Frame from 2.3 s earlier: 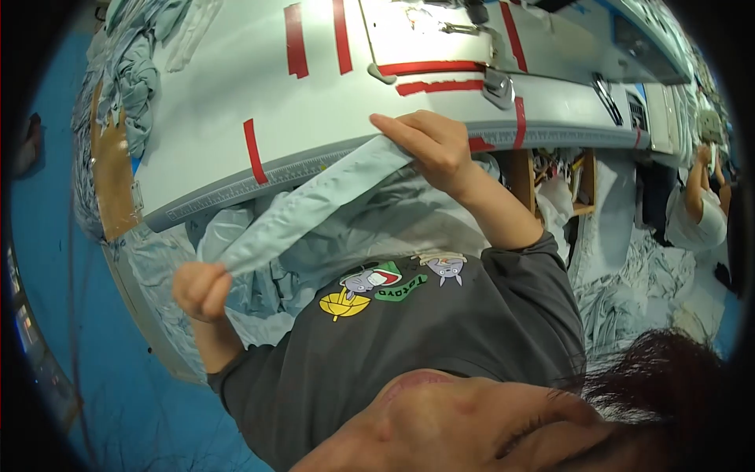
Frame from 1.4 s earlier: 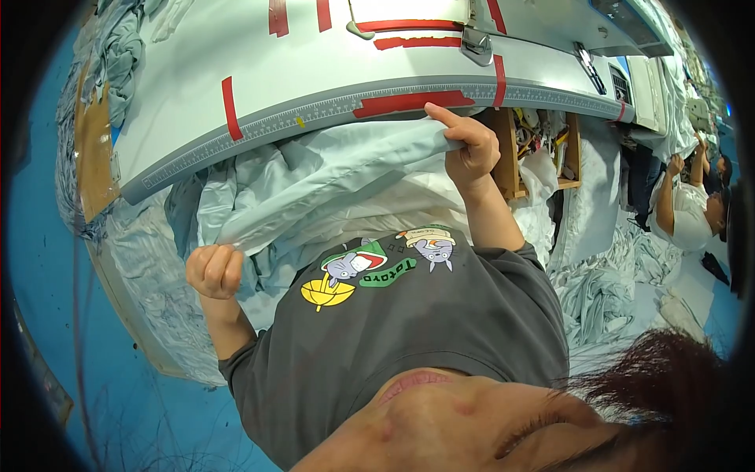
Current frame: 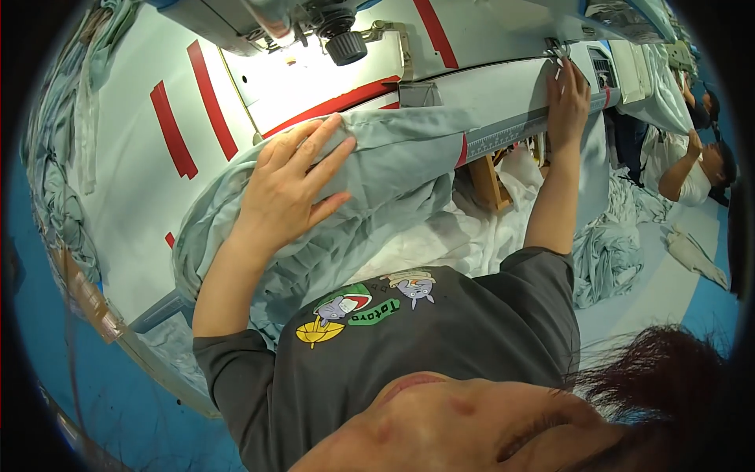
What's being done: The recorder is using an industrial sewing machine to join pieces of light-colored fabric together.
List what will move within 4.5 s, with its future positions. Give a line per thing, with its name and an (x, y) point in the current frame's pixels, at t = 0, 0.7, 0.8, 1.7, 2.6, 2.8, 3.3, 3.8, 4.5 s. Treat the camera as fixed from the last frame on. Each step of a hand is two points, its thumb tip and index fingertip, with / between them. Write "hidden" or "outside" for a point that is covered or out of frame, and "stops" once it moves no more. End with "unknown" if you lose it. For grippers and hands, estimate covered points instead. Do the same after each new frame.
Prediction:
pale green satin garment: (348, 177) (360, 178) (365, 182) (361, 188) (364, 189) (364, 189) hidden hidden (365, 187)
black thread snips: (558, 61) (524, 101) (450, 149) (386, 138) (384, 132) (386, 134) (383, 136) (381, 136) (388, 133)
left hand: (333, 195)/(344, 146) (349, 206)/(355, 139) (351, 207)/(358, 141) (353, 211)/(368, 140) stops
right hand: (553, 74)/(564, 58) (527, 113)/(523, 95) (461, 146)/(459, 123) (400, 157)/(394, 122) (400, 150)/(393, 115) (402, 153)/(398, 116) (399, 156)/(392, 122) (398, 156)/(389, 122) (390, 145)/(383, 120)

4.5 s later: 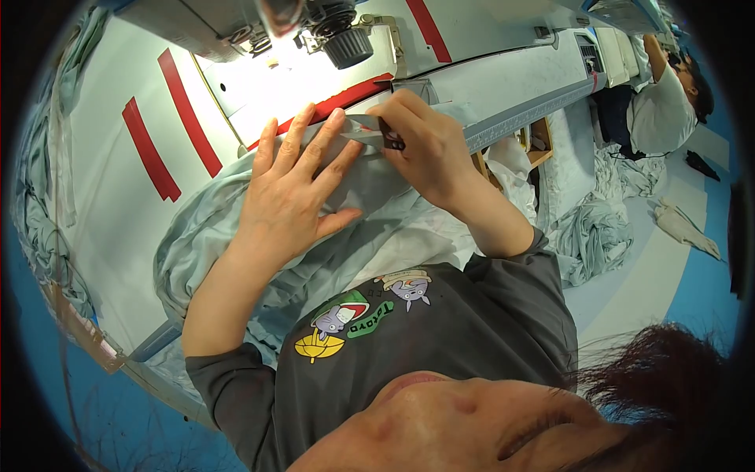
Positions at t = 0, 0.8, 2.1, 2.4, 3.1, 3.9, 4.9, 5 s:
black thread snips: (385, 131) (486, 92) (399, 130) (377, 142) (364, 142) (376, 141) stops
left hand: (350, 214)/(355, 145) (351, 216)/(365, 145) (336, 203)/(353, 151) unknown
right hand: (382, 142)/(374, 117) (475, 90)/(483, 70) unknown

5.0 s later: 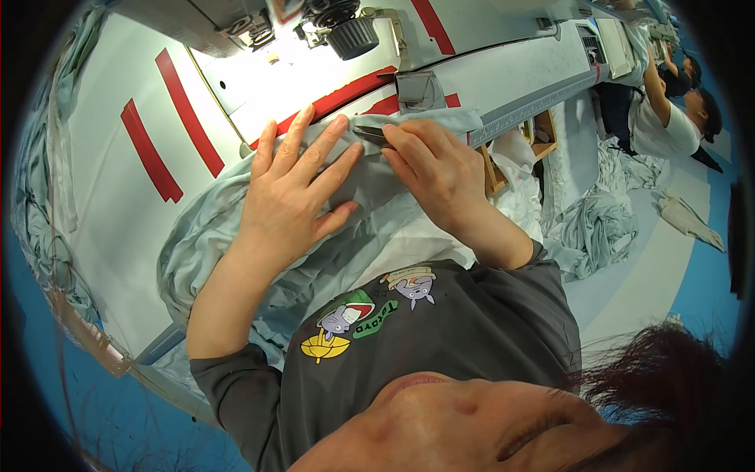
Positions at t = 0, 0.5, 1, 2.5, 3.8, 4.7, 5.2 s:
pale green satin garment: hidden (364, 195) (365, 195) (321, 200) (319, 200) (320, 199) (330, 185)
black thread snips: (376, 136) (372, 132) (399, 110) (398, 142) hidden (374, 138) (463, 105)
right hand: (391, 152)/(389, 132) (386, 149)/(385, 126) (396, 127)/(404, 98) (377, 159)/(377, 119) (362, 147)/(358, 119) (361, 128)/(360, 124) (438, 112)/(427, 60)

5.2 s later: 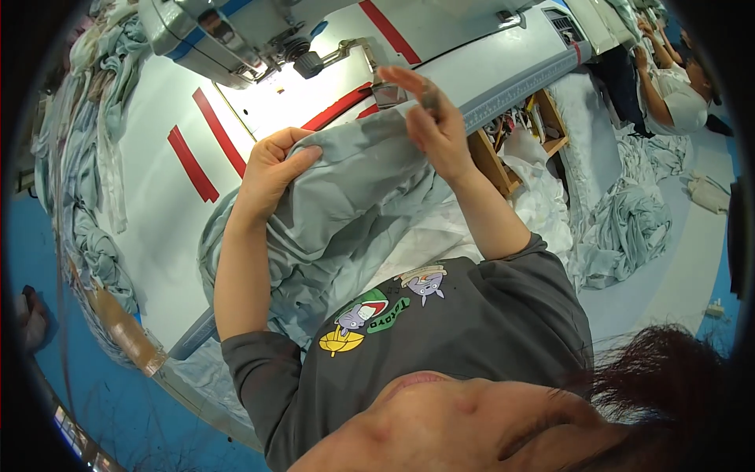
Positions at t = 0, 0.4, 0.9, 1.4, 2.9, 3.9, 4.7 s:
pale green satin garment: (342, 189) (453, 330) (363, 335) (471, 284) stops
black thread snips: (428, 100) hidden hidden hidden hidden hidden (522, 21)
pale green satin garment: hidden hidden hidden hidden (87, 141) (83, 211) (200, 268)
left hand: (315, 149)/(321, 142) (321, 306)/(319, 292) (485, 335)/(493, 313) (273, 275)/(251, 270) (77, 210)/(55, 200) (121, 267)/(105, 267) (265, 292)/(213, 274)
right hand: (406, 109)/(393, 71) (667, 141)/(660, 116) (524, 132)/(523, 123) (568, 142)/(566, 138) (371, 138)/(351, 122) (334, 131)/(319, 125) (256, 256)/(237, 238)

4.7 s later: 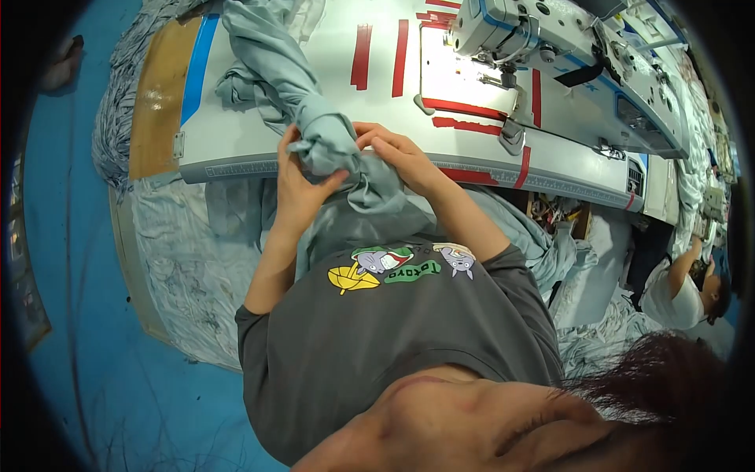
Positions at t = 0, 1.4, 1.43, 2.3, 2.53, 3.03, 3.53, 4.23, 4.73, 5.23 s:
pale green satin garment: (313, 118) (324, 124) (324, 125) (369, 154) (381, 142) (383, 135) (315, 142) (172, 270) (271, 212) (243, 210)
left hand: (344, 173)/(312, 131) (348, 196)/(342, 162) (344, 195)/(340, 164) (343, 121)/(361, 106) (317, 122)/(317, 110) (363, 104)/(366, 94) (269, 48)/(266, 60) (85, 271)/(90, 257) (93, 247)/(82, 243) (124, 154)/(136, 137)
right hand: (371, 144)/(353, 126) (367, 197)/(342, 162) (374, 189)/(354, 157) (430, 316)/(407, 290) (480, 279)/(486, 268) (464, 261)/(463, 221) (369, 296)/(342, 286) (392, 270)/(368, 271) (366, 72)/(345, 62) (293, 157)/(279, 150)

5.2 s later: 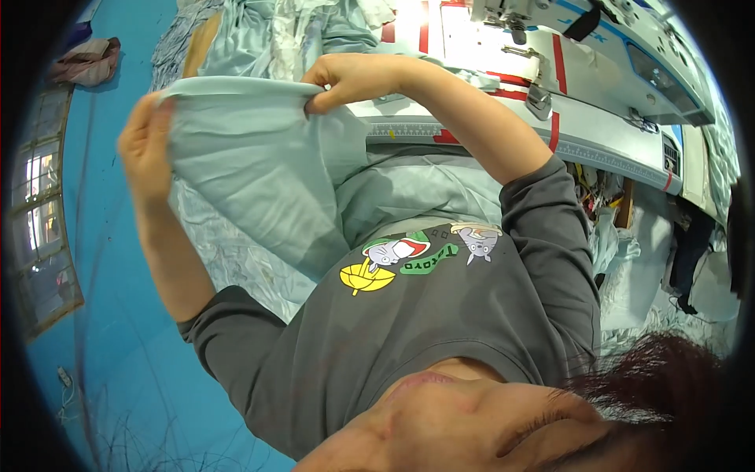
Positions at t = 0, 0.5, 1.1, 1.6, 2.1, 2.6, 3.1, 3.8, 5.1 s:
pale green satin garment: (265, 159) (211, 179) (239, 154) (279, 121) (273, 114) (275, 130) (279, 124) (285, 143) (293, 331)
left hand: (161, 106)/(173, 95) (27, 217)/(32, 202) (67, 171)/(75, 163) (138, 104)/(131, 99) (335, 131)/(330, 124) (289, 151)/(290, 151) (257, 185)/(253, 181) (214, 238)/(221, 243) (217, 388)/(215, 385)
right hand: (315, 112)/(303, 109) (302, 84)/(298, 86) (357, 58)/(348, 68) (386, 55)/(373, 69) (349, 78)/(330, 46) (305, 81)/(308, 89) (356, 9)/(359, 21) (409, 86)/(402, 82) (334, 309)/(326, 309)

